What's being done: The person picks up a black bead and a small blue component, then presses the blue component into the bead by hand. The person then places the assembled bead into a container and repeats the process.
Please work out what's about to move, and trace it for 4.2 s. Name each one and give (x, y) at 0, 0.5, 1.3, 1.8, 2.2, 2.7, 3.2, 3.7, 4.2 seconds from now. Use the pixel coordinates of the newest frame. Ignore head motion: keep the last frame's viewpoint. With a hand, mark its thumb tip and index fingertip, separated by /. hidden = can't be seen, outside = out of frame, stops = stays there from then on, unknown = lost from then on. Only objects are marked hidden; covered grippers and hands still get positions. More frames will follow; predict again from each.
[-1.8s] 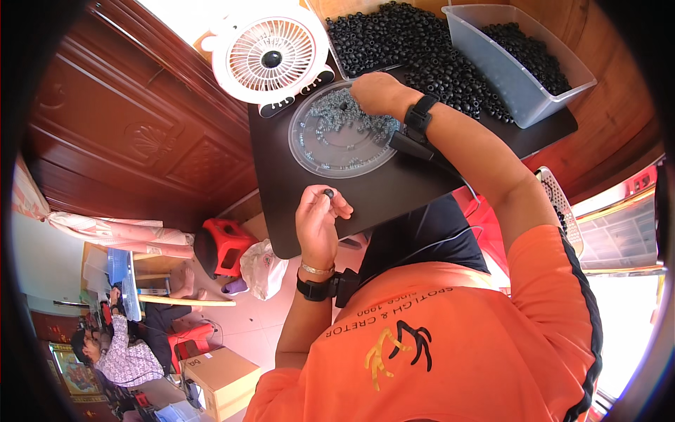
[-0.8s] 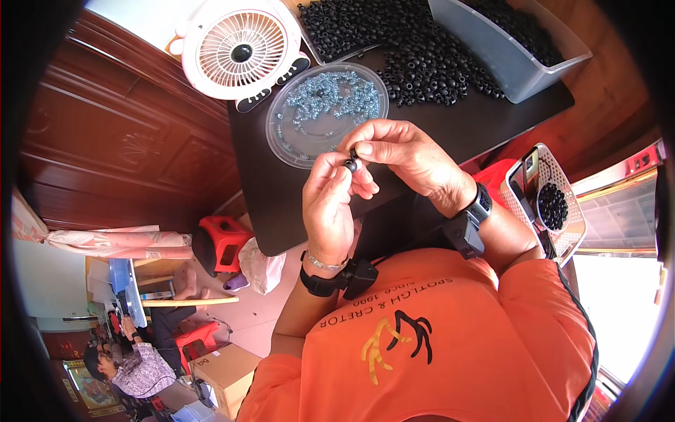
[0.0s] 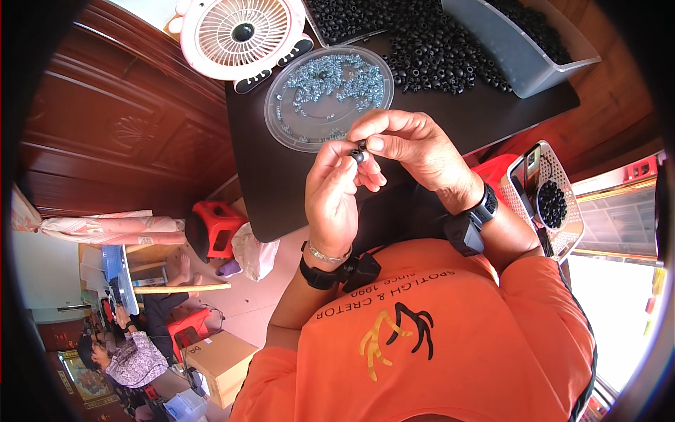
black bead: (356, 155) (362, 158) (361, 155) (363, 157) (369, 161) (368, 159) (366, 163) (377, 166) (370, 160)
left hand: (340, 157)/(359, 154) (348, 158)/(365, 160) (344, 156)/(363, 158) (348, 158)/(367, 161) (348, 162)/(375, 151) (352, 161)/(376, 159) (352, 161)/(375, 160) (363, 167)/(381, 166) (357, 161)/(383, 176)
right hand: (371, 140)/(355, 138) (375, 147)/(359, 146) (367, 171)/(362, 143) (367, 173)/(364, 145) (378, 150)/(367, 149) (372, 174)/(369, 147) (369, 175)/(371, 154) (377, 177)/(377, 155) (378, 170)/(373, 146)

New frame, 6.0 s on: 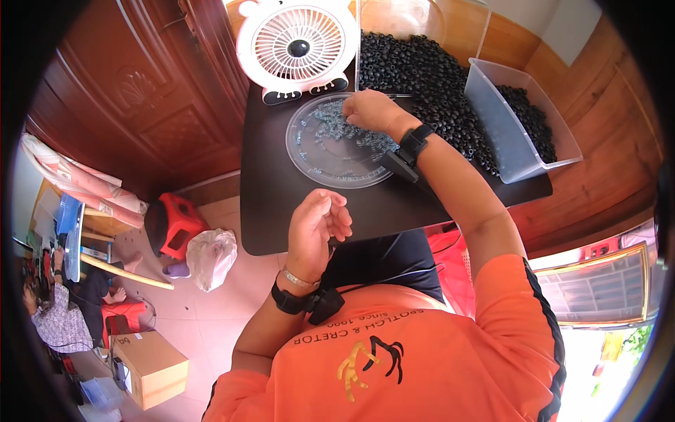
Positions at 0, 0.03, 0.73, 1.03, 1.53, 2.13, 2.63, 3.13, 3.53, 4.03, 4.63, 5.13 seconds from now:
black bead: hidden hidden (345, 150) (345, 150) (335, 140) (335, 157) (353, 192) (337, 193) (343, 197) (344, 205) (326, 197) (339, 198)
left hand: (321, 196)/(341, 204) (321, 196)/(340, 204) (334, 168)/(350, 171) (310, 174)/(327, 176) (308, 180)/(323, 183) (312, 178)/(327, 180) (341, 186)/(355, 185) (329, 188)/(345, 186) (335, 191)/(352, 189) (342, 197)/(354, 198) (327, 192)/(338, 192) (337, 193)/(343, 190)
right hand: (351, 119)/(348, 115) (352, 120)/(349, 116) (370, 140)/(365, 133) (356, 142)/(349, 137) (344, 136)/(343, 131) (348, 157)/(344, 148) (360, 197)/(355, 180) (356, 196)/(353, 174) (353, 203)/(344, 184) (357, 207)/(354, 191) (351, 152)/(347, 150) (350, 152)/(349, 149)

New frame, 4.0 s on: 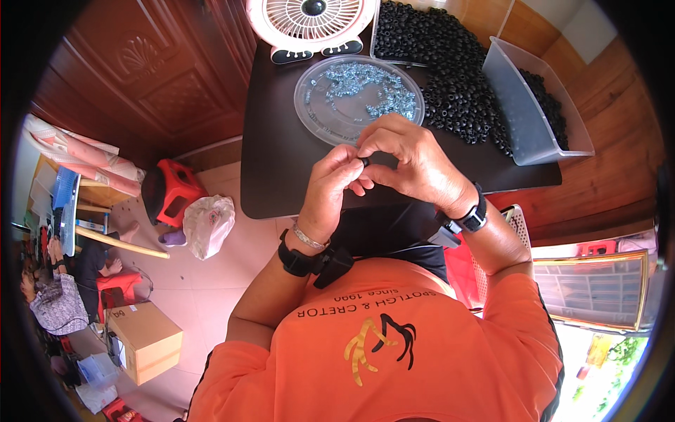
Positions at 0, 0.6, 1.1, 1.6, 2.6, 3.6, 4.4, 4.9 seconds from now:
black bead: (364, 161) (342, 154) (358, 154) (381, 158) (380, 167) (397, 175) (403, 179) (411, 181)
small blue component: hidden hidden hidden (367, 152) hidden (413, 139) (390, 169) hidden
left hand: (355, 159)/(367, 161) (338, 153)/(349, 154) (350, 154)/(355, 152) (363, 154)/(369, 154) (353, 164)/(367, 170) (374, 172)/(381, 178) (383, 177)/(385, 176) (382, 175)/(387, 178)
right hand: (371, 170)/(370, 152) (364, 115)/(360, 113) (363, 115)/(362, 112) (373, 147)/(370, 143) (387, 174)/(387, 165) (419, 142)/(416, 138) (398, 168)/(390, 165) (399, 176)/(395, 168)

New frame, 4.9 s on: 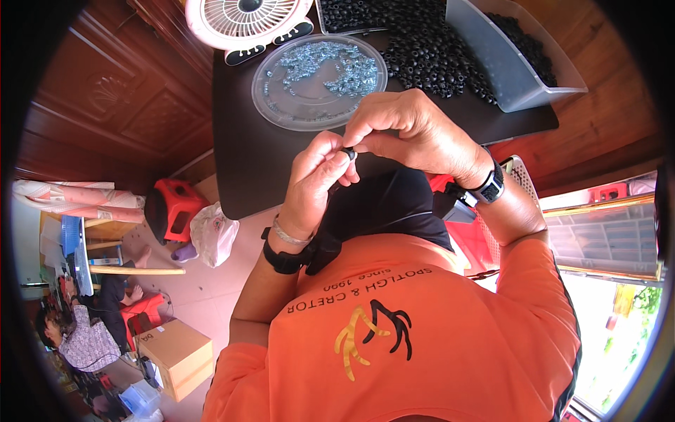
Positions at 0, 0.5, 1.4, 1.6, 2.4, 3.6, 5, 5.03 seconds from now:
black bead: (349, 153) (351, 141) (351, 141) (349, 140) (353, 140) (347, 133) (356, 145) (357, 146)
left hand: (343, 151)/(353, 152) (339, 139)/(356, 138) (338, 137)/(358, 140) (336, 138)/(359, 151) (344, 141)/(359, 143) (333, 133)/(355, 137) (342, 141)/(361, 142) (342, 141)/(361, 142)
right hand: (358, 148)/(350, 141) (355, 156)/(343, 127) (358, 149)/(353, 127) (356, 148)/(354, 128) (357, 155)/(353, 132) (348, 149)/(351, 122) (358, 155)/(356, 134) (359, 156)/(356, 135)

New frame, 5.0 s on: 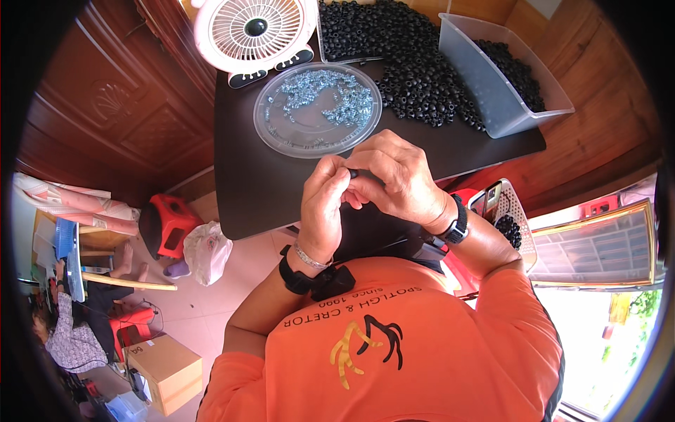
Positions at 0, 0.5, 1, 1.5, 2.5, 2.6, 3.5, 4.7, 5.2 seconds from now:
left hand: (339, 168)/(356, 169) (318, 163)/(328, 166) (243, 175)/(253, 175) (260, 176)/(269, 178) (275, 182)/(287, 188) (276, 182)/(287, 188) (271, 183)/(280, 190) unknown
right hand: (354, 182)/(352, 163) (425, 107)/(440, 92) (356, 52)/(357, 39) (276, 92)/(274, 92) unknown

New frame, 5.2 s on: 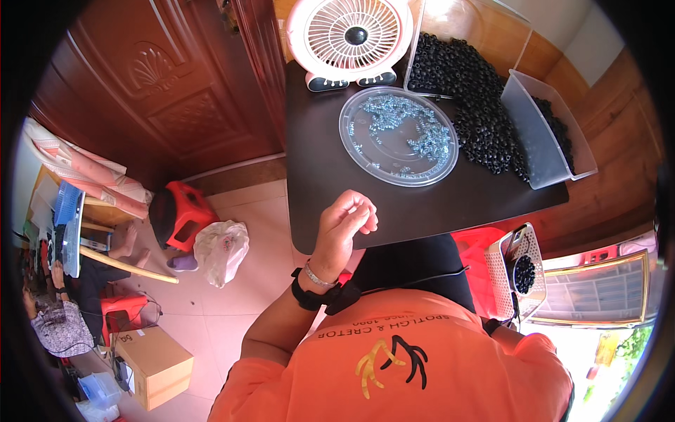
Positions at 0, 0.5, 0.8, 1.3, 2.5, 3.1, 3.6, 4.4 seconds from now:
left hand: (365, 204)/(370, 214) (364, 204)/(370, 214) (364, 204)/(371, 213) (358, 203)/(366, 212) (372, 202)/(378, 207) (379, 146)/(384, 155) (364, 105)/(369, 114) (361, 112)/(370, 118)

